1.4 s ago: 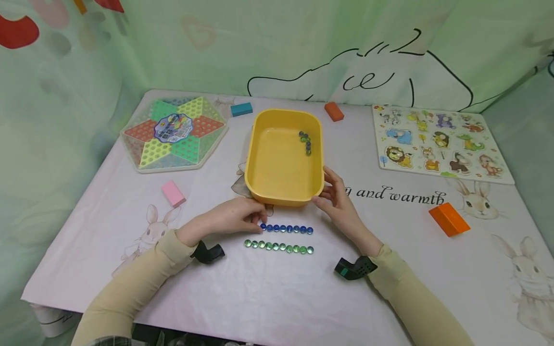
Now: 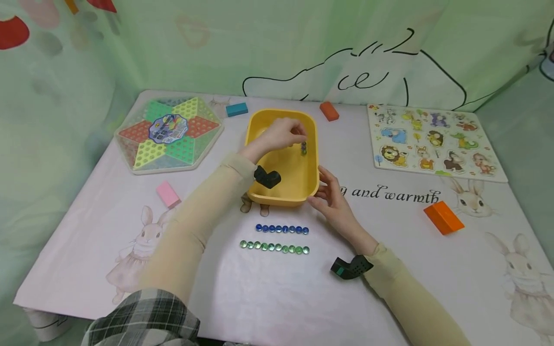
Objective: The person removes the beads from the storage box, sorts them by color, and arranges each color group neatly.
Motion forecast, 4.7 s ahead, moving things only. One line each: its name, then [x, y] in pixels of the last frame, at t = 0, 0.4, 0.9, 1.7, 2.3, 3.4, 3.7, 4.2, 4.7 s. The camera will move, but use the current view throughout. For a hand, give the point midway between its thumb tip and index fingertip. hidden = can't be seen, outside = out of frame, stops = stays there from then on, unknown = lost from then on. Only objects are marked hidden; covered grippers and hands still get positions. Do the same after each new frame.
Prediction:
green glass bead: [304, 152] [304, 152] [302, 152] [298, 153] [260, 182] [236, 241] stops
left hand: [319, 139] [318, 149] [317, 155] [310, 153] [271, 183] [248, 241] [249, 241] [249, 225] [292, 178]

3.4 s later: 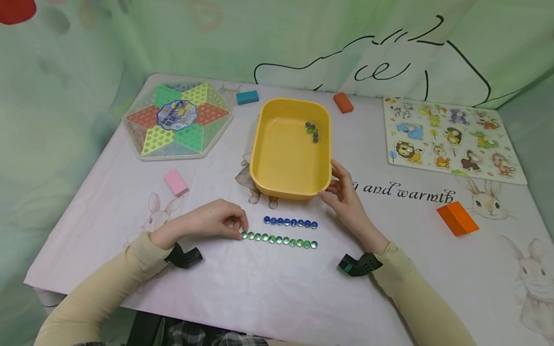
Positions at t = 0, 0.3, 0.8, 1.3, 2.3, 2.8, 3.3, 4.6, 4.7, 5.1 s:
blue glass bead: [315, 139] [315, 139] [315, 139] [315, 139] [315, 139] [314, 144] [312, 149] [254, 211] [254, 212] [258, 217]
left hand: [257, 235] [257, 235] [259, 220] [305, 173] [328, 138] [329, 151] [325, 149] [267, 212] [267, 214] [271, 218]

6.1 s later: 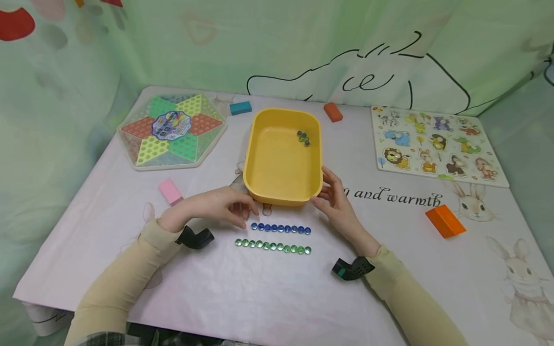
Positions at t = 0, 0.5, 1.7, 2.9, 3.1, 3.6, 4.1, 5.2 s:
blue glass bead: [301, 139] [301, 139] hidden hidden hidden [274, 164] [245, 221] [247, 225]
left hand: [264, 222] [294, 193] [320, 148] [318, 162] [317, 158] [289, 165] [260, 222] [261, 227]

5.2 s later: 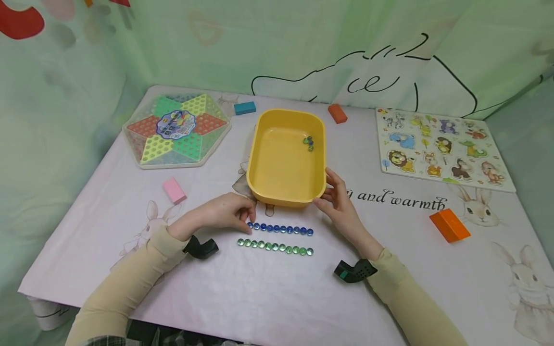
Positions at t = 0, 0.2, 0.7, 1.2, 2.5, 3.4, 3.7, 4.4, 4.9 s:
green glass bead: [311, 148] [311, 148] [311, 148] hidden hidden [312, 160] [284, 179] [236, 236] [234, 239]
left hand: [264, 227] [264, 227] [273, 209] [323, 149] [324, 154] [322, 160] [295, 180] [247, 235] [246, 240]

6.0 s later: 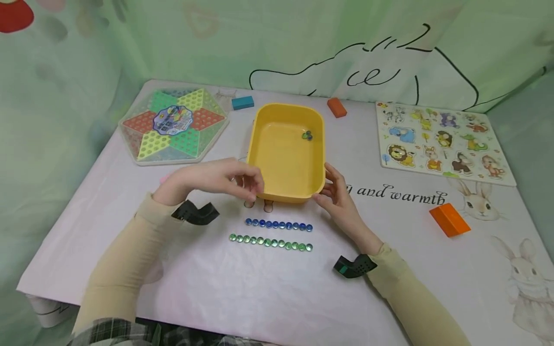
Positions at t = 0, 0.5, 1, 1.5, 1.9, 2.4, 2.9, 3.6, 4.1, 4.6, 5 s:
green glass bead: [304, 136] [304, 136] [304, 136] [305, 136] [300, 136] [295, 136] [288, 136] [227, 215] [225, 235] stops
left hand: [270, 197] [318, 141] [316, 134] [315, 136] [317, 136] [318, 136] [298, 138] [239, 217] [235, 234] stops

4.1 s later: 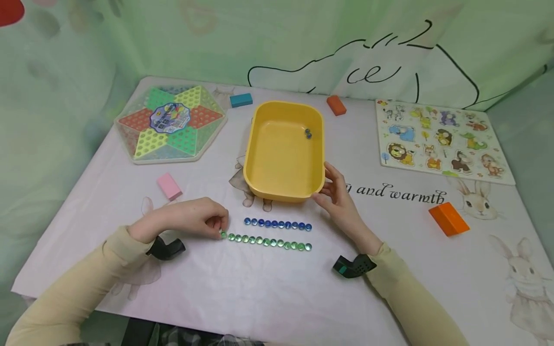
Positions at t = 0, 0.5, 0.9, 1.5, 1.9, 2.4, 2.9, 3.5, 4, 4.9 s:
blue glass bead: [307, 131] [307, 131] [307, 131] [307, 131] hidden hidden hidden hidden [289, 122] [232, 201]
left hand: [234, 234] [236, 236] [235, 233] [293, 183] [326, 139] [323, 131] [323, 136] [320, 139] [302, 124] [244, 201]

